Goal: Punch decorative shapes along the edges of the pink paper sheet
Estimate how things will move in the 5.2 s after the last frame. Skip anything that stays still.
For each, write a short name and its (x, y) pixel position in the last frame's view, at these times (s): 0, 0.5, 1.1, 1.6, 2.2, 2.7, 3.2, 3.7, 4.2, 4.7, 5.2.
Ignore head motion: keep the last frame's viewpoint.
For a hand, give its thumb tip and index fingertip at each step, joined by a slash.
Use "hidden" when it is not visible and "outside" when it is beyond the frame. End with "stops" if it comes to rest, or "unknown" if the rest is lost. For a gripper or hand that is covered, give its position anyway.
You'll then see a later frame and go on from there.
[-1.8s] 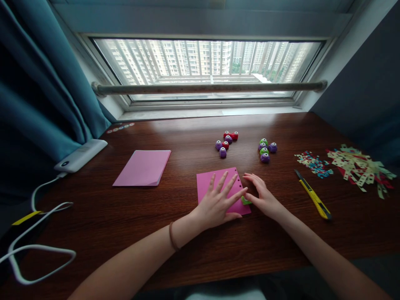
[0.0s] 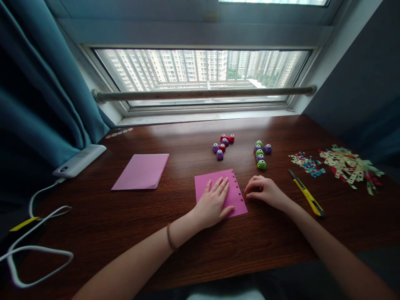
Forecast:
red craft punch: (222, 148) (222, 148) (222, 148) (222, 148) (222, 148) (225, 148) (247, 178) (249, 197) (245, 199) stops
right hand: (247, 193)/(247, 193) (248, 191)/(251, 193) (266, 176)/(267, 177) (315, 150)/(314, 148) (230, 152)/(226, 148) (225, 149)/(223, 148) (250, 175)/(246, 173) (246, 201)/(250, 197) (246, 204)/(247, 200) (247, 206)/(242, 200) (246, 207)/(242, 194)

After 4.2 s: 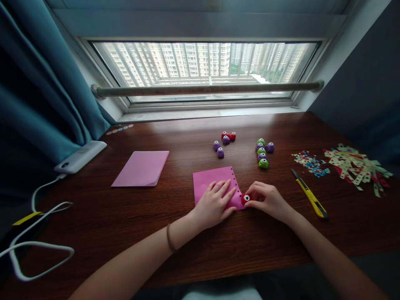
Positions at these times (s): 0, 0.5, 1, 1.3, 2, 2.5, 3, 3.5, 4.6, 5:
red craft punch: (245, 199) (243, 201) (242, 201) (245, 202) (244, 202) (243, 202) (245, 199) (245, 198) (272, 179) (272, 165)
left hand: (236, 209)/(237, 189) (235, 210)/(235, 188) (238, 213)/(238, 187) (241, 222)/(247, 196) (246, 220)/(249, 199) (236, 205)/(241, 187) (233, 207)/(235, 186) (232, 207)/(238, 191) stops
right hand: (246, 204)/(248, 199) (247, 206)/(242, 200) (246, 207)/(242, 194) (253, 183)/(248, 179) (245, 196)/(242, 184) (244, 197)/(244, 186) (245, 203)/(243, 195) (245, 204)/(242, 196) (271, 182)/(272, 176) (268, 165)/(270, 163)

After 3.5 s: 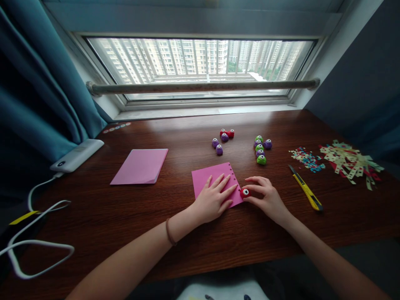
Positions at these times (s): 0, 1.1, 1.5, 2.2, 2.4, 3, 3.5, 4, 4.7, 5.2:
pink paper sheet with punched edge: (216, 186) (216, 186) (216, 186) (216, 186) (216, 186) (218, 182) (218, 183) (223, 180) (215, 179) (215, 179)
red craft punch: (244, 193) (270, 175) (270, 162) (266, 158) stops
left hand: (232, 202)/(237, 186) (231, 202)/(238, 187) (230, 201)/(237, 186) (231, 200)/(230, 180) (230, 198)/(230, 188) (239, 197)/(239, 200) (241, 201)/(240, 203) (236, 195)/(242, 203) (236, 199)/(242, 190) (236, 201)/(239, 189)
right hand: (244, 199)/(241, 192) (269, 177)/(270, 172) (266, 162)/(268, 159) (239, 198)/(241, 195) (239, 195)/(239, 191) (240, 203)/(240, 199) (238, 201)/(241, 194) (296, 151)/(294, 150) (249, 179)/(244, 176) (248, 173)/(247, 174)

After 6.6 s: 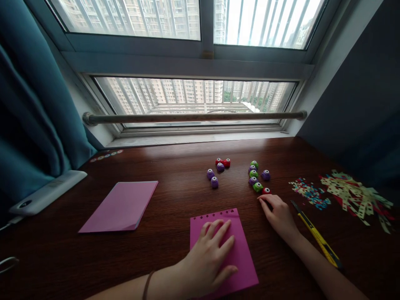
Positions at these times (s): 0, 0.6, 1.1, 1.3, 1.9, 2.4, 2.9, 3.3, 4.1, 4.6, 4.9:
purple craft punch: (214, 182) (214, 182) (214, 182) (216, 182) (245, 210) (243, 209) (241, 211) (241, 211) (236, 215) stops
left hand: (233, 271)/(236, 241) (234, 269)/(237, 242) (236, 270)/(237, 241) (236, 270)/(236, 242) (233, 260)/(224, 217) (232, 255)/(226, 218) (229, 251)/(226, 218) (228, 250)/(226, 219) (232, 255)/(229, 219) unknown
right hand: (261, 200)/(257, 200) (256, 206)/(251, 204) (229, 192)/(228, 188) (212, 186)/(217, 178) (247, 215)/(242, 204) (247, 213)/(241, 202) (245, 215)/(240, 204) (245, 217)/(241, 207) (242, 218)/(237, 211) stops

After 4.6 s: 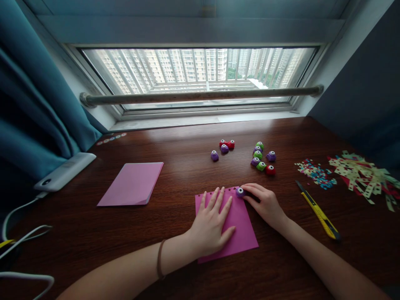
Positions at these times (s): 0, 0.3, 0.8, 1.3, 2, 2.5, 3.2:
purple craft punch: (239, 193) (240, 193) (241, 193) hidden hidden (246, 187) (258, 174)
right hand: (246, 196)/(240, 188) (246, 196)/(241, 189) (245, 184)/(243, 173) (239, 188)/(237, 176) (239, 187)/(238, 175) (248, 189)/(245, 183) (245, 189)/(245, 190)

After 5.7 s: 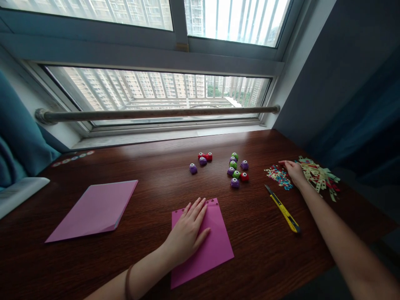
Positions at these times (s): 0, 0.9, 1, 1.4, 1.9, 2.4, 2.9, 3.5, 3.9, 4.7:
purple craft punch: (193, 168) (193, 168) (193, 168) (193, 168) (194, 170) (224, 202) (222, 203) (217, 209) (217, 209) hidden
right hand: (284, 161)/(280, 163) (296, 166)/(289, 170) (294, 166)/(287, 169) (241, 161)/(238, 164) (193, 172)/(194, 170) (227, 205)/(222, 196) (225, 207)/(221, 199) (222, 212)/(217, 204) (220, 204)/(220, 191) (218, 203)/(216, 191)

